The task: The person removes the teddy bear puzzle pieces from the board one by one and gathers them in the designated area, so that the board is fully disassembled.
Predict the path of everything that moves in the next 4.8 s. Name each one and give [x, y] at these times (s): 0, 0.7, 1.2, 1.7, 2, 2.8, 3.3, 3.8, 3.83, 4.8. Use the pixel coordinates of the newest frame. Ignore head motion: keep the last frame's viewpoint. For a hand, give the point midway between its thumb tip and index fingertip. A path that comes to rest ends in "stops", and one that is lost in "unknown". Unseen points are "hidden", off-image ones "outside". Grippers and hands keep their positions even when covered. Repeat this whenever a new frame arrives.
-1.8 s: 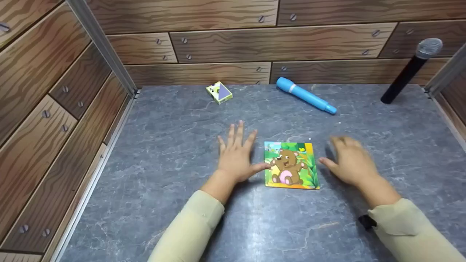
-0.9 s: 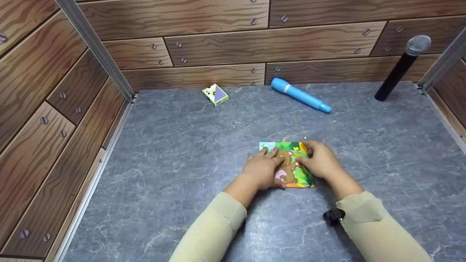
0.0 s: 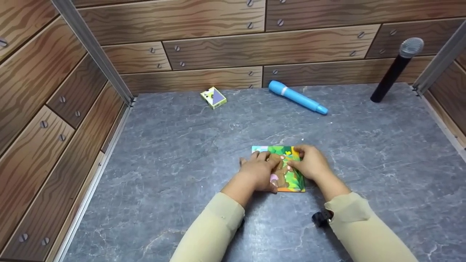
green puzzle piece with yellow butterfly: [288, 154] [288, 154] [288, 154] [287, 153] [288, 153] [304, 147] [314, 143] stops
right hand: [297, 156] [296, 158] [296, 158] [297, 157] [299, 157] [314, 148] [323, 144] stops

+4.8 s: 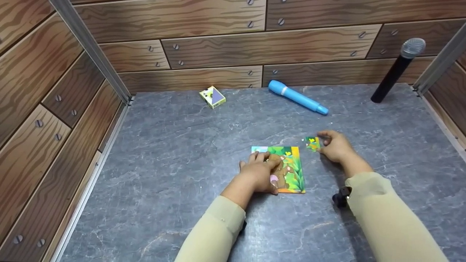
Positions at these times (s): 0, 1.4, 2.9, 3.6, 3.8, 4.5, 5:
puzzle piece with brown bear head: [275, 154] [275, 154] [276, 153] [281, 150] [291, 144] [325, 136] [334, 139]
left hand: [286, 177] [283, 175] [275, 172] stops
right hand: [322, 145] [304, 148] [288, 159] [292, 151] [302, 146] [334, 138] [343, 141]

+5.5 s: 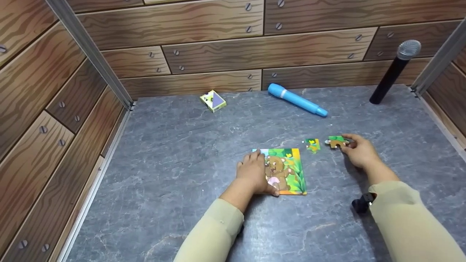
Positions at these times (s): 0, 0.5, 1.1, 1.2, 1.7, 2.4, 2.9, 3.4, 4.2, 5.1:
left hand: [277, 174] [277, 174] [276, 174] [276, 174] [276, 174] [276, 175] [277, 175] [276, 175] [270, 167] [269, 167]
right hand: [346, 144] [345, 144] [344, 144] [344, 144] [345, 144] [311, 144] [282, 158] [274, 162] stops

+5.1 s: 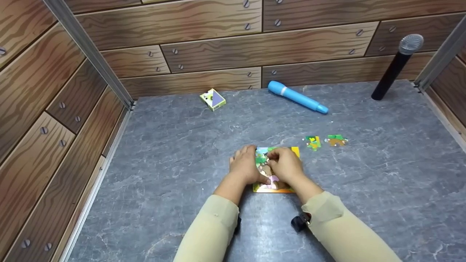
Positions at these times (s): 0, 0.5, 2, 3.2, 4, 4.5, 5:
puzzle piece with blue sky and greenery: [262, 156] [266, 152] [329, 135] [357, 137] stops
right hand: [275, 161] [281, 157] [341, 140] [370, 143] stops

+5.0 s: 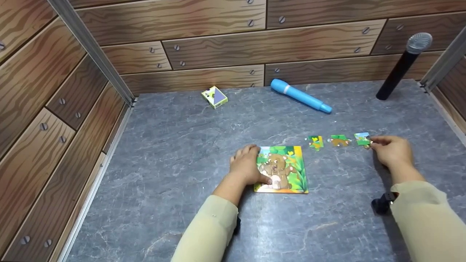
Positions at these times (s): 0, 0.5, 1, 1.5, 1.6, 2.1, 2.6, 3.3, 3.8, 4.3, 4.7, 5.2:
right hand: [374, 144] [375, 144] [377, 143] [354, 136] [346, 137] [317, 151] [302, 166] [300, 169] stops

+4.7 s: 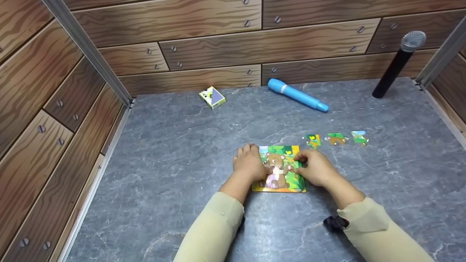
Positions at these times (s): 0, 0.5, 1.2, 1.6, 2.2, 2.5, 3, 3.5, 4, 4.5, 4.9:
puzzle piece with bear paw and leaves: [291, 167] [292, 167] [291, 165] [291, 166] [293, 162] [296, 159] [326, 141] [349, 135] [374, 126] [386, 123] [389, 127]
right hand: [298, 168] [300, 169] [303, 167] [302, 169] [305, 163] [310, 160] [337, 144] [359, 138] [383, 129] [398, 125] [400, 130]

